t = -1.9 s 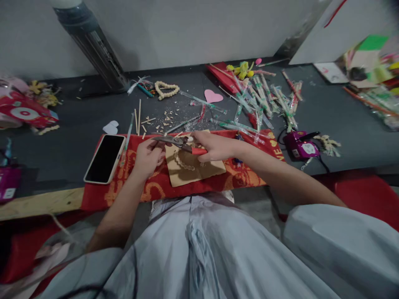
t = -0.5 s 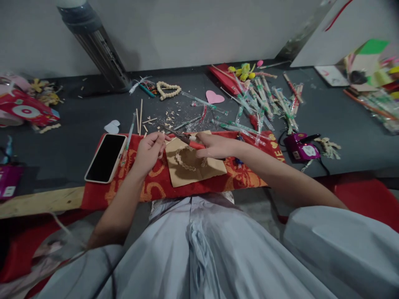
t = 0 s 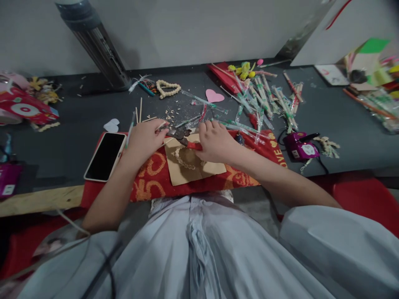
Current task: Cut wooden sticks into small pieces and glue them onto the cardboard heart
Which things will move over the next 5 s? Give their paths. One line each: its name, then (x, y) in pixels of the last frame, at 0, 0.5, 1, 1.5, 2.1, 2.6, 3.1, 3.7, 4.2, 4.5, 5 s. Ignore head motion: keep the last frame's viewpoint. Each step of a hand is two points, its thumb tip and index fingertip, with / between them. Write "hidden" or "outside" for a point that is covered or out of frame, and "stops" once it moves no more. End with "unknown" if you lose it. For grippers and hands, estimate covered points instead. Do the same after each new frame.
red-handled shears: (183, 140) (188, 141) (198, 138) (194, 147) (194, 150) (193, 151) (193, 151) (192, 151) (188, 156) (189, 160) (189, 163)
wooden stick: hidden (157, 119) (160, 121) (163, 139) (164, 143) (163, 143) (163, 142) (163, 142) (163, 147) (160, 149) (154, 151)
left hand: (166, 131)/(166, 126) (162, 122)/(160, 122) (162, 121)/(169, 127) (173, 137)/(174, 146) (173, 141)/(173, 151) (171, 142)/(171, 149) (169, 142)/(173, 147) (168, 143)/(172, 149) (169, 147)/(169, 155) (166, 156)/(168, 162) (165, 159)/(167, 165)
right hand: (195, 151)/(200, 135) (200, 153)/(205, 137) (209, 154)/(211, 144) (206, 164)/(205, 153) (207, 169)/(201, 154) (205, 168)/(200, 152) (203, 169)/(198, 154) (203, 169)/(197, 153) (198, 172)/(200, 164) (199, 176)/(199, 167) (198, 178)/(198, 169)

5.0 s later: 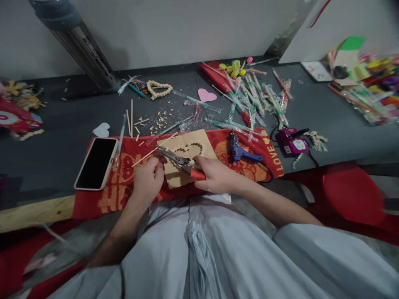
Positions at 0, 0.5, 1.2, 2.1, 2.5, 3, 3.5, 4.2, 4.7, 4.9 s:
red-handled shears: (185, 165) (180, 153) (172, 168) (169, 189) (175, 192) (185, 198) (188, 201) (185, 196) stops
wooden stick: (147, 156) (141, 159) (141, 159) (148, 179) (151, 187) (162, 192) (161, 198) (162, 193) stops
left hand: (161, 163)/(163, 169) (187, 166)/(180, 158) (188, 182)/(178, 167) (146, 182)/(147, 194) (153, 185)/(156, 190) (163, 192)/(158, 206) (171, 194)/(168, 202) (162, 192)/(164, 199) (167, 192)/(168, 200) (168, 191)/(168, 199)
right hand: (195, 181)/(194, 171) (185, 172)/(185, 161) (178, 185)/(180, 168) (182, 204)/(183, 189) (188, 208)/(187, 190) (198, 215)/(196, 202) (202, 218)/(198, 198) (200, 214)/(198, 195) (203, 214)/(201, 196) (203, 213)/(202, 196)

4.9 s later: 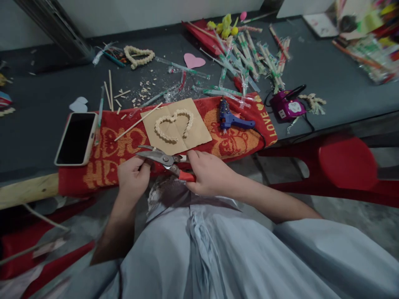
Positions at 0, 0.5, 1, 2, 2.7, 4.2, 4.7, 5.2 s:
red-handled shears: (171, 164) (174, 163) (174, 163) (175, 166) (178, 166) (182, 167) (182, 166) (178, 164)
wooden stick: (144, 160) (145, 162) (148, 159) (146, 161) (149, 163) (153, 165) (155, 164) (155, 154)
left hand: (150, 159)/(151, 168) (156, 160)/(154, 166) (156, 157)/(158, 164) (151, 160)/(156, 165) (156, 159)/(160, 167) (157, 165)/(165, 166) (163, 161)/(165, 171) (154, 160)/(157, 164)
right hand: (188, 179)/(187, 164) (192, 177)/(187, 161) (191, 178)/(189, 164) (191, 181)/(188, 168) (194, 181)/(186, 161) (198, 180)/(189, 158) (199, 181)/(194, 165) (190, 183)/(190, 172)

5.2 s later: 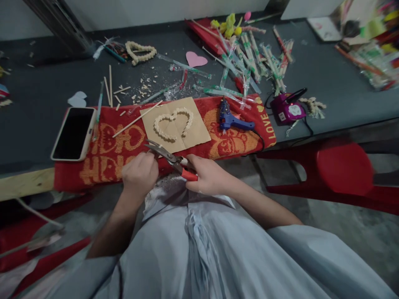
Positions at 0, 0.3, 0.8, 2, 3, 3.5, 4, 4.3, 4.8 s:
left hand: (152, 158)/(155, 162) (152, 158)/(153, 165) (151, 160)/(153, 168) (153, 157)/(154, 165) (157, 157)/(158, 165) (157, 157)/(157, 164) (163, 156)/(164, 165) (161, 154)/(159, 164) (157, 155)/(156, 165)
right hand: (187, 182)/(187, 171) (187, 180)/(187, 170) (187, 184)/(183, 173) (187, 184)/(183, 169) (189, 181)/(188, 169) (192, 183)/(190, 171) (196, 178)/(188, 157) (191, 178)/(187, 163) (192, 182)/(195, 169)

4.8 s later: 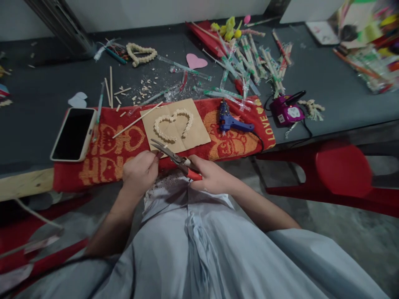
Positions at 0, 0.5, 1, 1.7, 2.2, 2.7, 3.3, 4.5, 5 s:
red-handled shears: (181, 163) (178, 161) (172, 157) (175, 149) (175, 146) (171, 146) (180, 139) (57, 123) (37, 124)
wooden stick: (157, 153) (150, 152) (143, 152) (144, 150) (128, 143) (152, 129) (132, 94) (131, 124) (131, 124)
left hand: (157, 156)/(156, 166) (151, 153)/(152, 163) (151, 149)/(148, 159) (146, 148)/(150, 153) (134, 138)/(138, 140) (158, 132)/(153, 137) (137, 103)/(137, 99) (41, 122)/(42, 124) unknown
right hand: (192, 183)/(195, 170) (190, 181)/(187, 167) (185, 171)/(179, 153) (183, 162)/(183, 160) (186, 157)/(185, 153) (188, 154)/(188, 147) (198, 148)/(197, 143) (114, 124)/(126, 111) (144, 134)/(148, 123)

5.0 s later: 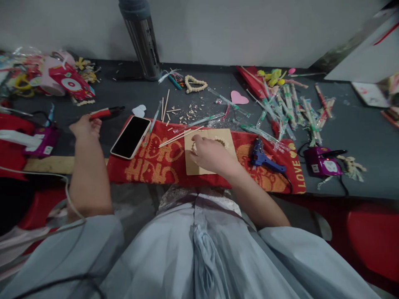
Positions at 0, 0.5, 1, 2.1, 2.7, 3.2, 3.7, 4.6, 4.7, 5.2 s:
red-handled shears: (112, 122) (99, 119) (107, 116) (107, 116) (107, 116) (107, 116) hidden hidden hidden hidden
heart outline of glued stick pieces: (208, 149) (208, 149) (208, 149) (219, 150) (213, 150) stops
right hand: (190, 152)/(194, 142) (199, 153)/(201, 144) (220, 157)/(218, 150) (228, 149)/(225, 144) (224, 161)/(232, 142) (215, 160)/(227, 139) stops

